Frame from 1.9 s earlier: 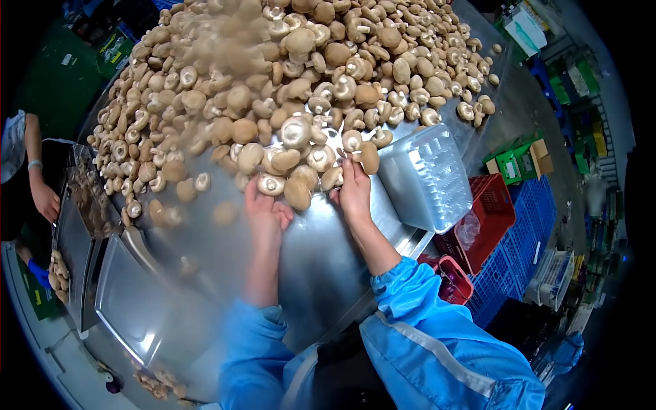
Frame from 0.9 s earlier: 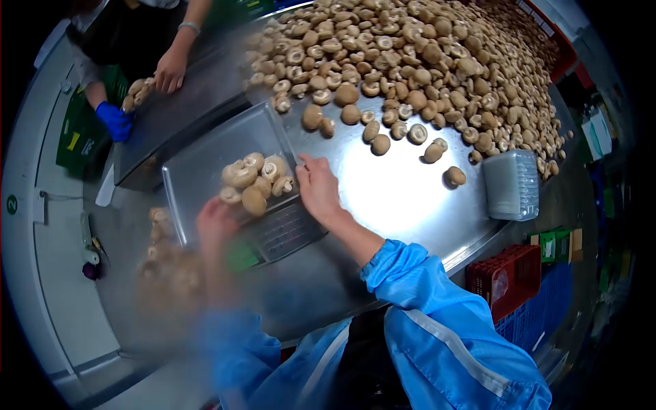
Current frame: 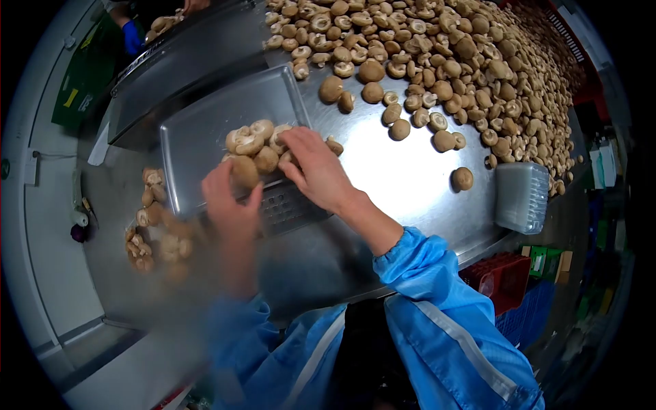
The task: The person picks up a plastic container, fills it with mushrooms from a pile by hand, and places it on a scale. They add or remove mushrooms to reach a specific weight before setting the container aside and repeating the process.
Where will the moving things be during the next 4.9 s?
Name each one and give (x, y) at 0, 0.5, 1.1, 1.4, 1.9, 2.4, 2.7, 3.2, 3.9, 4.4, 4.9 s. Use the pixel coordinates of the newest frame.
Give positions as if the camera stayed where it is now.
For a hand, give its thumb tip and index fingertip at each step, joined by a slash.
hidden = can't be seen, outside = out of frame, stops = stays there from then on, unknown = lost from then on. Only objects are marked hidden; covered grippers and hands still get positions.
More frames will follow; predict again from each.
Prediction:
clear plastic mushroom tray: (260, 153) (266, 152) (254, 154) (258, 150) (250, 149) (185, 54) stops
brown mushroom: (443, 140) (443, 140) (443, 140) (443, 140) (443, 140) (443, 140) (443, 140) (446, 141) (231, 101) (186, 43) (179, 54)
brown mushroom: (289, 158) (300, 161) (269, 135) (274, 129) hidden hidden hidden hidden hidden hidden hidden
left hand: (256, 186)/(232, 160) (250, 182)/(226, 156) (267, 175)/(240, 129) (260, 174)/(236, 128) (260, 165)/(242, 126) (193, 225)/(188, 204) (327, 220)/(329, 209) (449, 161)/(457, 141) (264, 107)/(219, 84) (187, 49)/(177, 34) (186, 64)/(161, 48)
right hand: (285, 164)/(284, 136) (344, 146)/(336, 117) (279, 141)/(272, 116) (286, 135)/(281, 109) (275, 161)/(267, 126) (527, 195)/(548, 189) (526, 209)/(543, 197) (519, 209)/(548, 195) stops

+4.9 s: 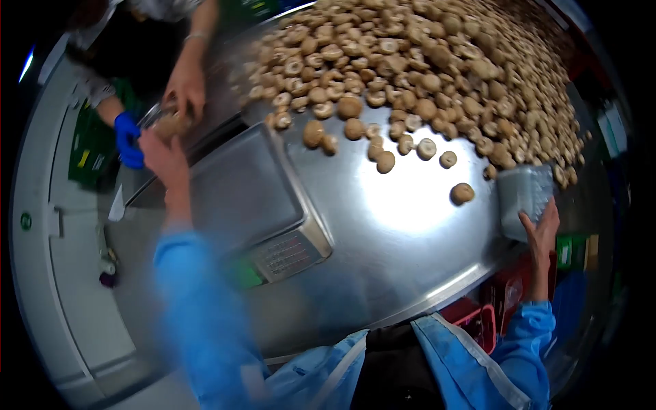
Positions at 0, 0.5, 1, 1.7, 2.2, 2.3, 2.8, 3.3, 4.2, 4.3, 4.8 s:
clear plastic mushroom tray: hidden (544, 207) (439, 245) (426, 113) (421, 126) (418, 128) (334, 159) (241, 203) (240, 208) stops
brown mushroom: hidden hidden hidden hidden hidden hidden (346, 131) (245, 173) (258, 158) (260, 144) hidden
large brown mushroom: hidden hidden hidden (412, 92) (413, 103) (411, 105) (313, 136) (228, 185) (211, 189) (213, 206) hidden
left hand: (174, 137)/(149, 127) (389, 209)/(390, 167) (404, 228)/(401, 221) (391, 114)/(397, 107) (389, 136)/(391, 122) (387, 138)/(387, 123) (293, 194)/(288, 166) (224, 237)/(221, 218) (213, 201)/(206, 183) (218, 221)/(207, 205) (245, 231)/(212, 203)
right hand: (526, 215)/(552, 196) (522, 223)/(549, 194) (483, 244)/(467, 241) (447, 112)/(441, 117) (455, 134)/(447, 129) (453, 136)/(448, 130) (381, 160)/(375, 147) (285, 199)/(287, 176) (263, 157)/(258, 143) (265, 147)/(261, 131) (247, 230)/(229, 211)

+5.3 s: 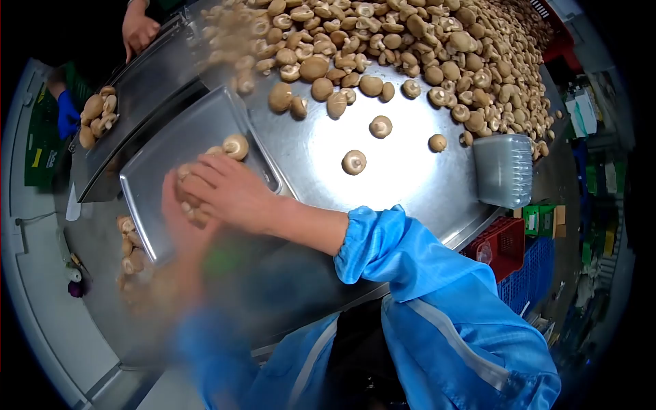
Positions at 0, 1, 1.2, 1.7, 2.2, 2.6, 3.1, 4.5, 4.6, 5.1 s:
clear plastic mushroom tray: hidden hidden hidden hidden hidden (515, 175) (374, 178) (344, 112) (353, 123) (392, 180)
left hand: (222, 208)/(173, 171) (230, 204)/(188, 165) (216, 206)/(171, 172) (228, 258)/(201, 231) (382, 249)/(381, 223) (422, 231)/(417, 200) (337, 177)/(336, 174) (322, 117)/(321, 110) (333, 131)/(329, 124) (371, 195)/(357, 171)
right hand: (207, 203)/(190, 180) (216, 191)/(198, 162) (265, 167)/(252, 132) (518, 185)/(531, 176) (511, 190)/(532, 172) (509, 200)/(530, 176) (433, 177)/(409, 176) (391, 114)/(384, 101) (401, 130)/(394, 115) (432, 187)/(426, 174)

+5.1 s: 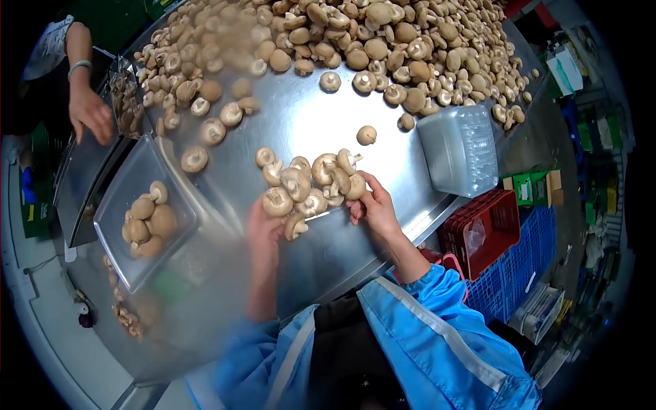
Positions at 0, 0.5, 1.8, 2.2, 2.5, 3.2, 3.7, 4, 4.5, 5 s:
clear plastic mushroom tray: (311, 189) (294, 199) (151, 227) (151, 227) (151, 227) (145, 229) (148, 225) stops
small round mushroom: hidden hidden (249, 163) (255, 163) (210, 174) (137, 233) (143, 230) (143, 230) hidden hidden
left hand: (276, 212)/(267, 188) (263, 219)/(242, 191) (124, 275)/(115, 270) (114, 275)/(106, 270) (128, 259)/(108, 249) (143, 244)/(116, 229) (114, 279)/(99, 270) (111, 300)/(102, 290) (288, 258)/(284, 240) (302, 214)/(303, 203)
right hand: (357, 189)/(351, 175) (342, 202)/(335, 183) (234, 206)/(226, 187) (265, 173)/(251, 152) (214, 189)/(201, 161) (144, 231)/(129, 211) (326, 148)/(335, 106) (462, 168)/(485, 149) (463, 170)/(495, 152) (369, 243)/(335, 235)

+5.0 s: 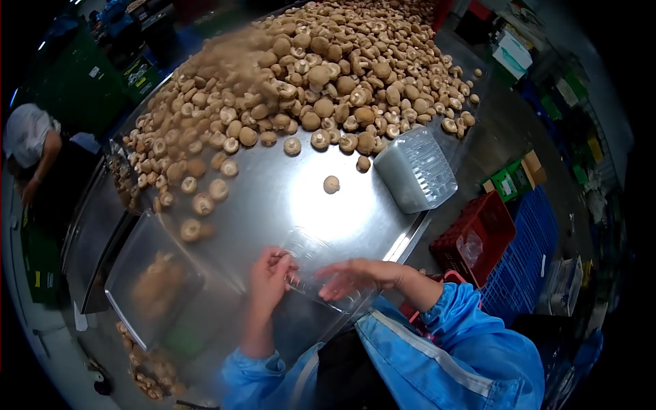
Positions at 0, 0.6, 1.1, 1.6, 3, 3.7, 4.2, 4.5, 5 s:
clear plastic mushroom tray: (322, 271) (334, 206) (323, 127) (324, 144) (264, 248) (177, 266) (166, 284) stops
left hand: (286, 258)/(286, 250) (307, 197)/(307, 196) (301, 132)/(306, 125) (300, 158)/(297, 146) (251, 272)/(238, 259) (167, 311)/(155, 291) (154, 328)/(147, 317) (129, 349)/(123, 344) (118, 340)/(109, 332)
right hand: (342, 266)/(317, 270) (365, 198)/(361, 188) (350, 115)/(349, 114) (354, 141)/(350, 138) (255, 275)/(241, 249) (198, 257)/(193, 244) (248, 199)/(243, 181) (335, 186)/(332, 167) (328, 192)/(331, 168)

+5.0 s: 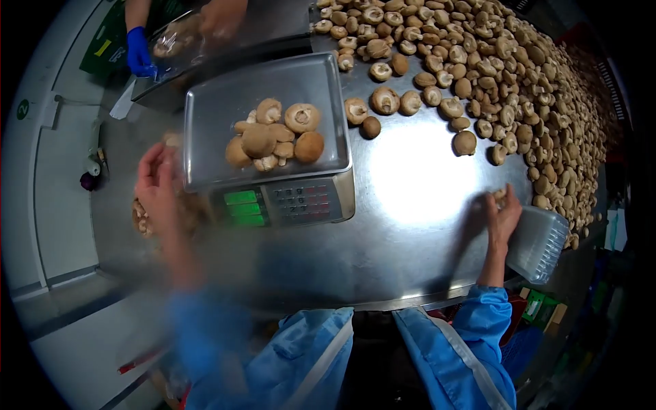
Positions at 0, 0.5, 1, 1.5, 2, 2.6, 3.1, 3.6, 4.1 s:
armful of mushrooms: hidden hidden hidden hidden hidden (521, 37) (513, 58) (504, 77) (495, 95)
left hand: (168, 159)/(161, 143) (266, 135)/(268, 106) (200, 153)/(218, 125) (165, 163)/(176, 134) (345, 92)/(354, 70) outside unknown
right hand: (491, 198)/(507, 184) (285, 150)/(284, 110) (406, 191)/(407, 177) (434, 214)/(427, 210) (447, 198)/(439, 195) (555, 36)/(547, 27) unknown

